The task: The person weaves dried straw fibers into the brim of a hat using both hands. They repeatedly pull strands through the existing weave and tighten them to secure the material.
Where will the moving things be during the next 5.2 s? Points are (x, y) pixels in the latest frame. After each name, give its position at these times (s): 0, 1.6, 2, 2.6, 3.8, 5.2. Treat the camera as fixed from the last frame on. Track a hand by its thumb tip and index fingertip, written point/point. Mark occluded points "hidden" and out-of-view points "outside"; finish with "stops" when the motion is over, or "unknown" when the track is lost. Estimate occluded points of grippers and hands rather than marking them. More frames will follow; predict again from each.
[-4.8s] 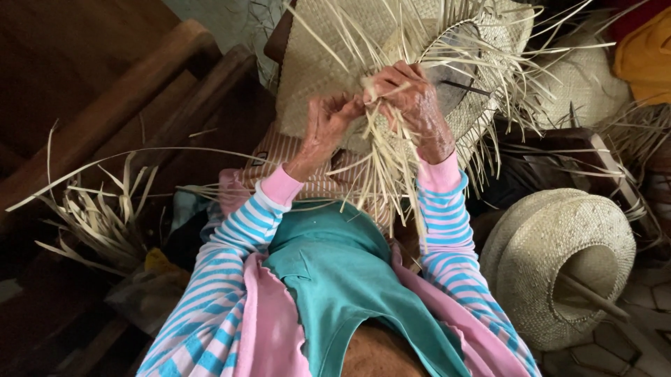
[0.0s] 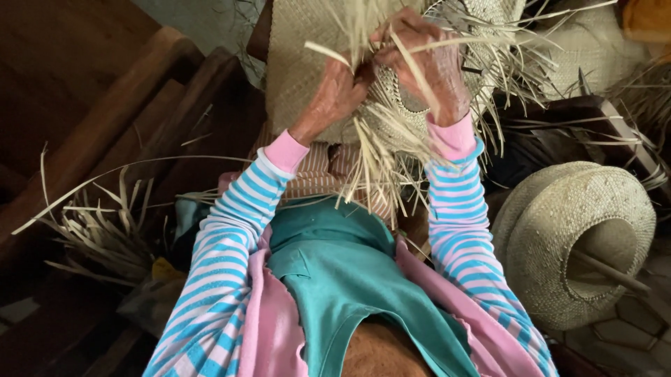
partly woven straw hat brim: (425, 68) (422, 81) (424, 83) (425, 82) (425, 79) (431, 85)
left hand: (366, 69)/(376, 69) (388, 57)/(389, 67) (381, 72)/(384, 76) (397, 59)/(380, 71) (395, 54)/(380, 55) (395, 58)/(385, 66)
right hand: (386, 45)/(385, 49) (437, 44)/(435, 58) (394, 43)/(406, 33) (409, 33)/(415, 18) (406, 114)/(408, 92) (434, 56)/(427, 58)

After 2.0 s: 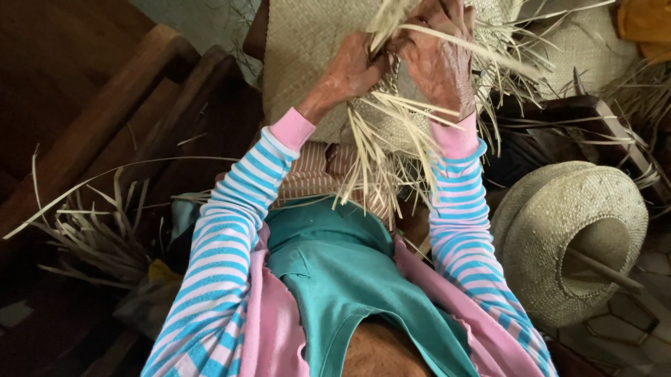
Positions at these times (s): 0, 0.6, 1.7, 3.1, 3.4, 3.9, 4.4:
partly woven straw hat brim: (419, 73) (420, 73) (421, 69) (427, 75) (430, 82) (435, 84) (443, 76)
left hand: (376, 62)/(380, 66) (393, 50)/(375, 62) (391, 44)/(375, 46) (391, 48)/(381, 56) (396, 47)/(387, 57) (395, 55)/(384, 59) (349, 14)/(345, 25)
right hand: (389, 33)/(402, 23) (404, 24)/(410, 9) (402, 105)/(404, 83) (430, 45)/(423, 47) (407, 21)/(409, 14) unknown

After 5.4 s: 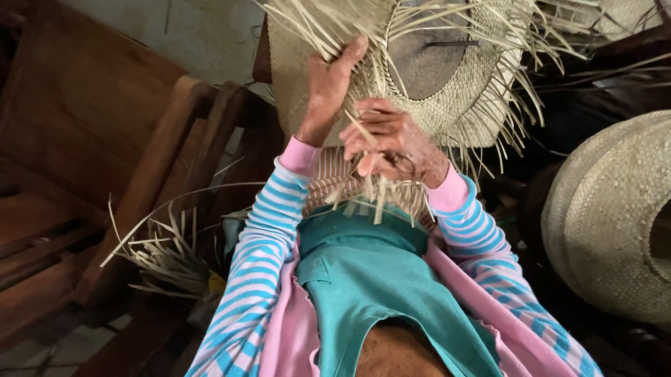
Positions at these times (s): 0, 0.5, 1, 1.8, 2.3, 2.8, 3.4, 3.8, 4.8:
partly woven straw hat brim: (425, 63) (447, 50) (455, 30) (444, 15) (410, 33) (351, 88) stops
long single straw strand: (183, 195) (183, 195) (183, 195) (183, 195) (183, 195) (183, 195) (190, 172) (197, 187) (290, 98)
left hand: (364, 43)/(361, 45) (352, 48)/(355, 52) (368, 43)/(322, 52) (350, 42)/(342, 50) (301, 52)/(316, 44) (218, 136)/(219, 134) (286, 176)/(290, 174) (311, 184)/(311, 183) (270, 105)/(277, 103)
right hand: (367, 169)/(349, 157) (385, 69)/(383, 35) (413, 143)/(347, 137) (420, 117)/(357, 122) (400, 126)/(357, 121) (438, 145)/(376, 127) (451, 261)/(405, 221) (343, 218)/(329, 184) (360, 72)/(343, 70)

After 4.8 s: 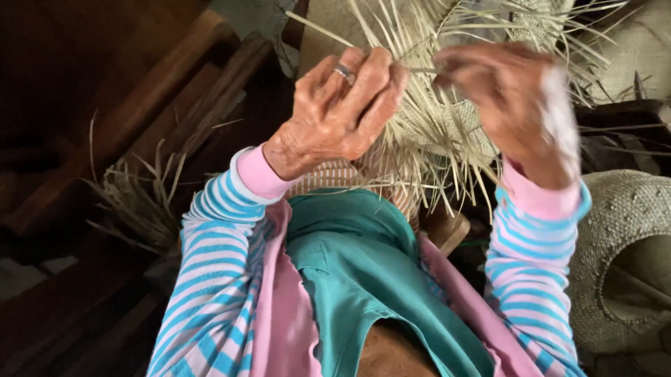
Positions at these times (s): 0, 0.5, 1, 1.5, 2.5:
partly woven straw hat brim: (456, 89) (456, 89) (456, 70) (458, 64) (474, 73)
left hand: (397, 71)/(395, 72) (274, 54)/(282, 58) (338, 98)/(339, 105) (360, 95)/(362, 92) (381, 86)/(380, 96)
right hand: (473, 68)/(446, 61) (443, 97)/(430, 77) (407, 86)/(417, 86) (396, 87)/(399, 90) (448, 61)/(456, 47)

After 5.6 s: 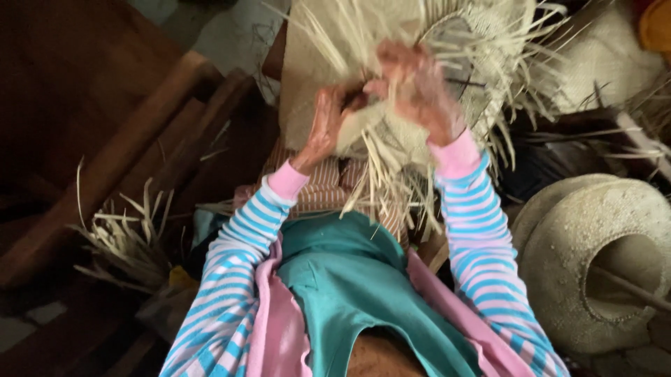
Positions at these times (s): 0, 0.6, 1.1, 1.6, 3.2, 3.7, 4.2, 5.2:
partly woven straw hat brim: (440, 68) (441, 66) (441, 66) (456, 74) (452, 72) (448, 74) (447, 78) (454, 78)
left hand: (361, 98)/(375, 80) (360, 86)/(376, 66) (370, 91)/(380, 78) (388, 81)/(396, 83) (385, 70)/(387, 83) (386, 71)/(391, 81) (394, 68)/(387, 80) (396, 64)/(379, 76)
right hand: (364, 82)/(374, 55) (402, 89)/(389, 43) (375, 68)/(378, 41) (396, 79)/(394, 82) (397, 58)/(406, 58) (407, 52)/(408, 38) (393, 69)/(404, 64) (427, 55)/(432, 56)

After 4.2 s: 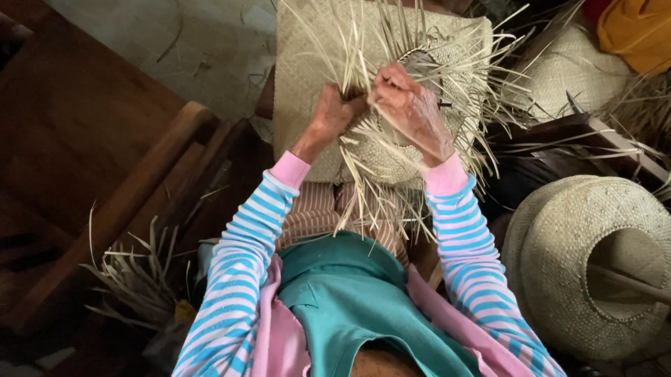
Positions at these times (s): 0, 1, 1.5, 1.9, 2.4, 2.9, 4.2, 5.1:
partly woven straw hat brim: (414, 103) (420, 102) (423, 96) (425, 98) (433, 104) (432, 105) (420, 114) (396, 104)
left hand: (367, 99)/(361, 110) (368, 96)/(354, 107) (388, 93)/(380, 103) (392, 96)/(383, 106) (395, 98)/(376, 106) (395, 98)/(374, 111) (381, 113)/(377, 120) (311, 161)/(312, 162)
right hand: (365, 100)/(374, 95) (393, 85)/(396, 85) (393, 108)/(401, 114) (442, 162)/(444, 168) (490, 212)/(487, 212) (503, 221)/(500, 222) (579, 137)/(558, 145) (359, 136)/(361, 137)

